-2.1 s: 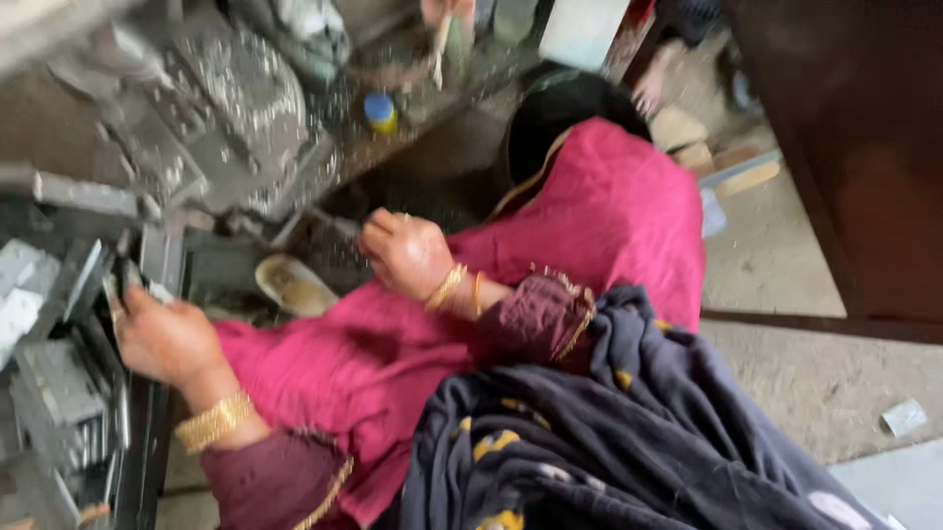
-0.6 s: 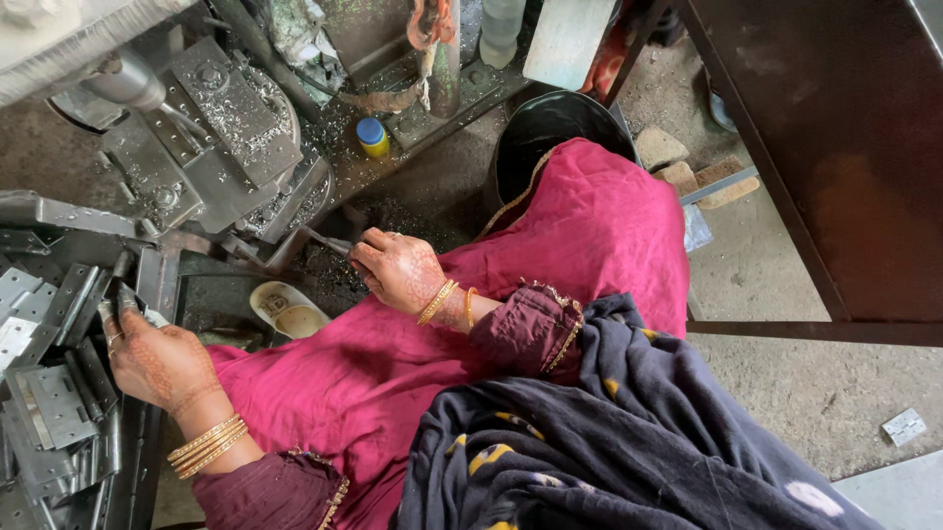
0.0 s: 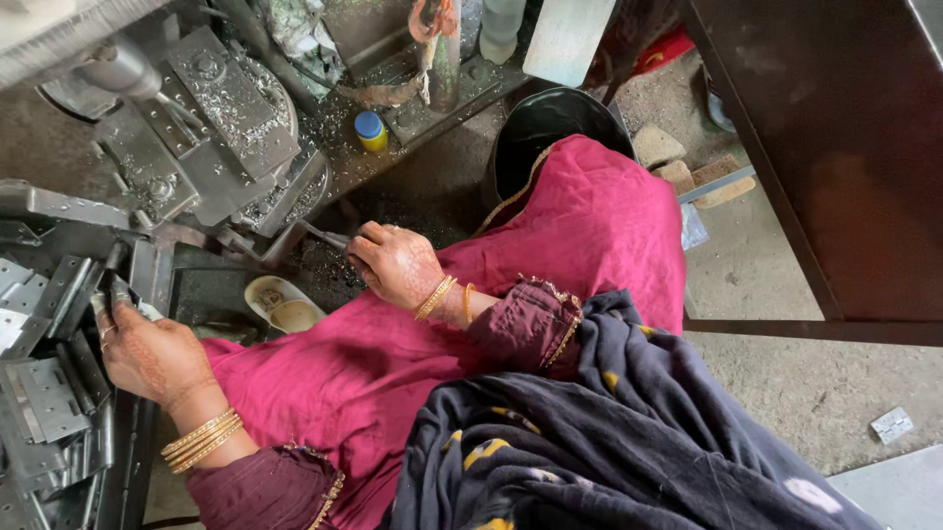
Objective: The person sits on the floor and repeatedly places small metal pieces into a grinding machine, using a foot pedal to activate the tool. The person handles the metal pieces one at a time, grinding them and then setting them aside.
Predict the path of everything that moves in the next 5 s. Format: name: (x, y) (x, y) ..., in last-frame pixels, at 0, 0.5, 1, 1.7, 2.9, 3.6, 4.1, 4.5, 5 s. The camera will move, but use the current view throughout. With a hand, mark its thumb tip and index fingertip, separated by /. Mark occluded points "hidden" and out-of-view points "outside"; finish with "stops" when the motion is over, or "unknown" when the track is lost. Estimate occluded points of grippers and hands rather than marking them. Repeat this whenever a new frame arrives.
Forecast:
metal tube lever handle: (327, 237) (309, 247) (309, 247) (323, 237) (329, 233) (330, 232) (333, 233) (330, 227) (325, 234)
left hand: (151, 328)/(127, 302) (153, 337)/(132, 322) (154, 345)/(134, 329) (164, 325)/(134, 304) (149, 323)/(122, 292) (149, 323)/(122, 291) (149, 326)/(124, 297) (153, 326)/(131, 307) (150, 323)/(126, 299)
right hand: (360, 266)/(358, 252) (396, 342)/(330, 288) (460, 287)/(456, 263) (362, 266)/(347, 249) (365, 260)/(356, 249) stops

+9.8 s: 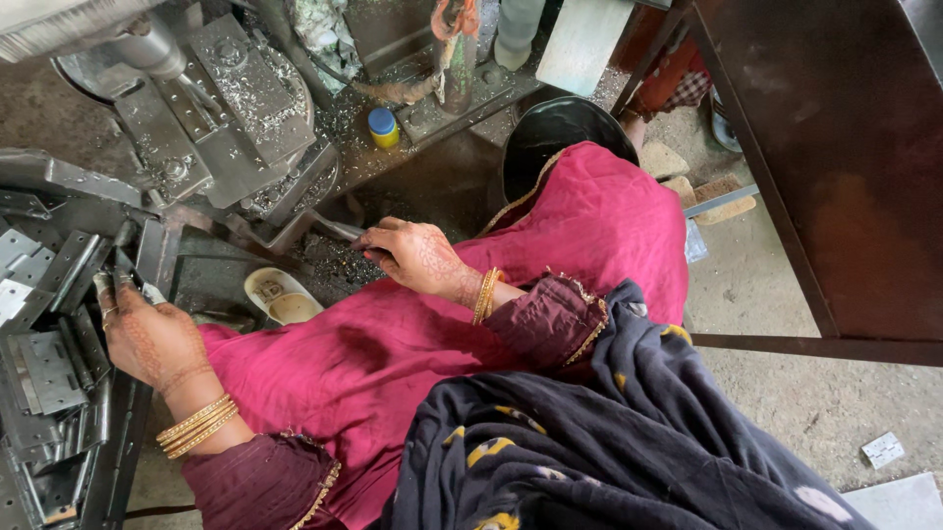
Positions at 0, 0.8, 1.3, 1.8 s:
steel hinge piece: (115, 269) (119, 265) (115, 268) (134, 228)
left hand: (150, 309)/(123, 281) (152, 308)/(128, 278) (151, 310)/(128, 286) (171, 267)/(138, 245)

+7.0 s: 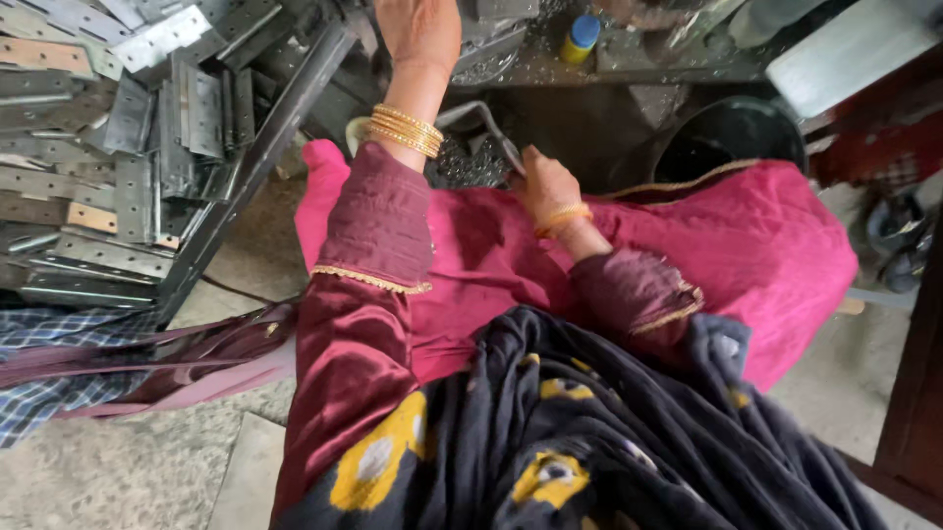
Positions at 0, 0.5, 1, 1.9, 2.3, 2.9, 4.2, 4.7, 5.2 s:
metal tube lever handle: (501, 140) (502, 149) (584, 124) (592, 89) stops
steel hinge piece: hidden outside (341, 41) hidden hidden (284, 36) (274, 30) stops
right hand: (501, 172)/(523, 161) (524, 199)/(526, 192) (582, 183)/(593, 125) (761, 105)/outside outside (566, 211)/(629, 104) (554, 193)/(603, 101) (556, 193)/(600, 101) (561, 195)/(601, 101)

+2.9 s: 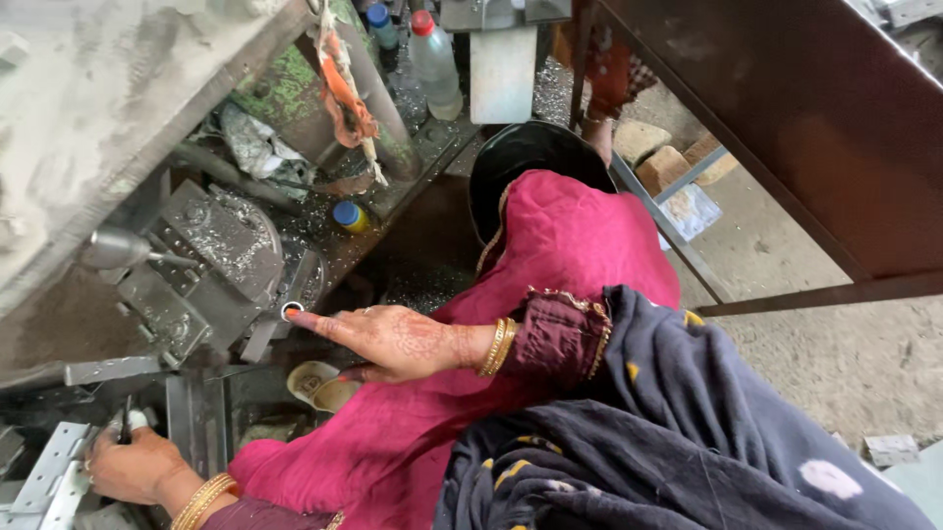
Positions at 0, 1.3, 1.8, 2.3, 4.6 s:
left hand: (139, 431)/(120, 430) (131, 434)/(118, 436) (130, 433)/(118, 435) (127, 433)/(118, 433) (151, 430)/(110, 447)
right hand: (349, 385)/(296, 308) (347, 367)/(292, 309) (350, 362)/(293, 309) (358, 357)/(293, 308) (439, 385)/(438, 343)

